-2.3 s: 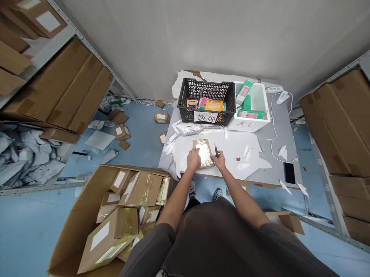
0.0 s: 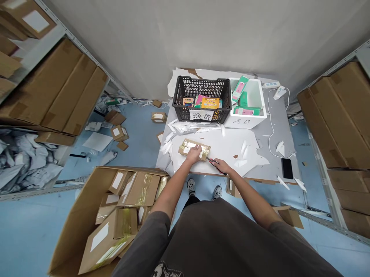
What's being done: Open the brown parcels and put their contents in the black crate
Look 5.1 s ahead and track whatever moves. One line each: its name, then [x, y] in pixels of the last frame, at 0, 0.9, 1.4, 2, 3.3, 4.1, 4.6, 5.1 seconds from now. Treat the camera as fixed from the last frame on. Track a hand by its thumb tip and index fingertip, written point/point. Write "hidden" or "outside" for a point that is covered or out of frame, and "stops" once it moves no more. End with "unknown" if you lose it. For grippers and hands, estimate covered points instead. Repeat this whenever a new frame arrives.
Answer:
red and black utility knife: [215, 164] [217, 157] [215, 156] [216, 156] [204, 144] [203, 155] [206, 157] [210, 158]
left hand: [199, 160]/[203, 147] [201, 153]/[204, 147] [202, 151]/[203, 149] [202, 151]/[203, 149] [192, 158]/[187, 152] [195, 158]/[193, 151] [203, 163]/[192, 152] [197, 160]/[190, 149]
right hand: [211, 162]/[213, 164] [215, 159]/[215, 157] [214, 158]/[214, 156] [213, 156]/[213, 155] [201, 146]/[204, 145] [197, 156]/[204, 156] [202, 156]/[206, 158] unknown

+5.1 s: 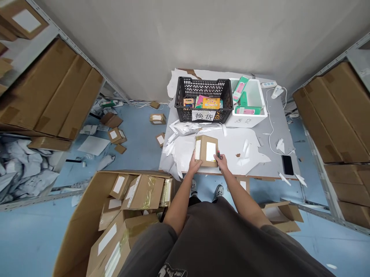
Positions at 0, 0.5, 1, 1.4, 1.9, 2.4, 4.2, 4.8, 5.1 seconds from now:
small taped brown parcel: [206, 151] [204, 153] [194, 149] [194, 150] [194, 151] [196, 149] stops
red and black utility knife: [214, 157] [217, 159] [204, 157] [206, 149] [197, 143] [205, 158] hidden [207, 161] [209, 162]
left hand: [201, 160]/[194, 149] [197, 159]/[197, 157] unknown

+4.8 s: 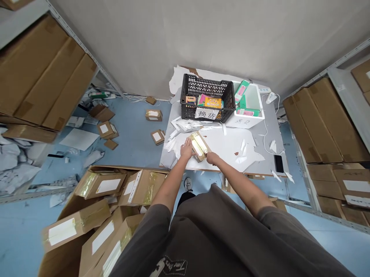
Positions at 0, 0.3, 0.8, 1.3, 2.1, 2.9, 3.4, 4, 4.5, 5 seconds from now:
red and black utility knife: [209, 157] [211, 158] [213, 162] [227, 160] [219, 154] [218, 153] [224, 158] [220, 154] [218, 153] [220, 156]
left hand: [197, 154]/[192, 139] [198, 155]/[193, 140] [198, 155]/[193, 141] [205, 154]/[202, 147] [208, 160]/[207, 150] [208, 161]/[208, 149] [207, 162]/[209, 148] [207, 162]/[210, 154] stops
right hand: [206, 162]/[207, 158] [210, 163]/[209, 160] [211, 165]/[210, 162] [227, 163]/[227, 162] [218, 153]/[219, 156] [216, 154]/[219, 157] [219, 155]/[222, 156] [219, 154]/[219, 156] [219, 154]/[218, 154] [219, 156]/[219, 159]

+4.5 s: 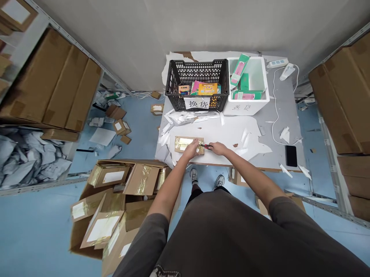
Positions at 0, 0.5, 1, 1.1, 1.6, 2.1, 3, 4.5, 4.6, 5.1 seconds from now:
red and black utility knife: [209, 147] [210, 150] [216, 150] [214, 149] [210, 148] [210, 149] [213, 147] [216, 144] [213, 146] [202, 138]
left hand: [198, 155]/[199, 148] [199, 155]/[201, 146] [197, 146]/[200, 138] [198, 145]/[201, 139] [199, 145]/[200, 141] [199, 145]/[200, 142] [198, 144]/[199, 142] [198, 144]/[199, 140] [197, 144]/[198, 137] [185, 148]/[182, 141]
right hand: [209, 147]/[210, 148] [209, 150]/[210, 153] [215, 148]/[215, 152] [214, 147]/[214, 152] [209, 149]/[210, 148] [209, 150]/[210, 149] [211, 148]/[211, 146] [212, 145]/[214, 144] [207, 147]/[210, 148] [197, 141]/[201, 139]

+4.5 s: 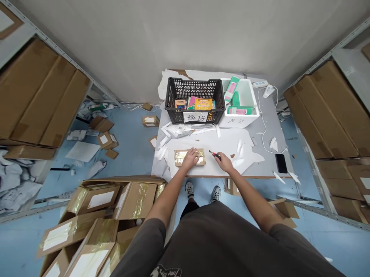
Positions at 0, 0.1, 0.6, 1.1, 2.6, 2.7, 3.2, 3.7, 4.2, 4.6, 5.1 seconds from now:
red and black utility knife: [217, 156] [215, 158] [203, 150] hidden [210, 154] [210, 154] [209, 155] [211, 155] [213, 158] stops
left hand: [199, 157]/[200, 153] [198, 156]/[199, 150] [186, 161]/[183, 154] [189, 164]/[193, 158] [201, 166]/[198, 156] [201, 166]/[198, 156] [201, 165]/[198, 154] [200, 166]/[199, 155] [202, 167]/[200, 155] [200, 167]/[200, 156] [200, 167]/[201, 158]
right hand: [214, 157]/[215, 156] [209, 159]/[212, 160] [198, 153]/[201, 152] unknown

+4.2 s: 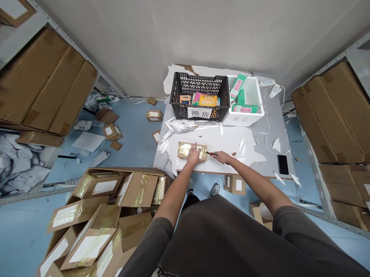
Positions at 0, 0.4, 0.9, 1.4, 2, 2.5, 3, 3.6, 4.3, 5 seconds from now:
red and black utility knife: [214, 155] [212, 154] [213, 156] [216, 164] [217, 167] [218, 161] [214, 157] [215, 156] [245, 160] [249, 161]
left hand: [203, 163]/[201, 151] [201, 163]/[201, 153] [201, 163]/[202, 155] [200, 163]/[201, 155] [201, 164]/[201, 153] [201, 154]/[202, 147] stops
right hand: [211, 156]/[214, 158] [210, 156]/[213, 156] [210, 157]/[213, 159] [208, 159]/[213, 163] [210, 163]/[214, 167] [216, 160]/[216, 160] [212, 158]/[214, 157] [213, 156]/[214, 156] [247, 158]/[244, 160] [253, 156]/[249, 159]

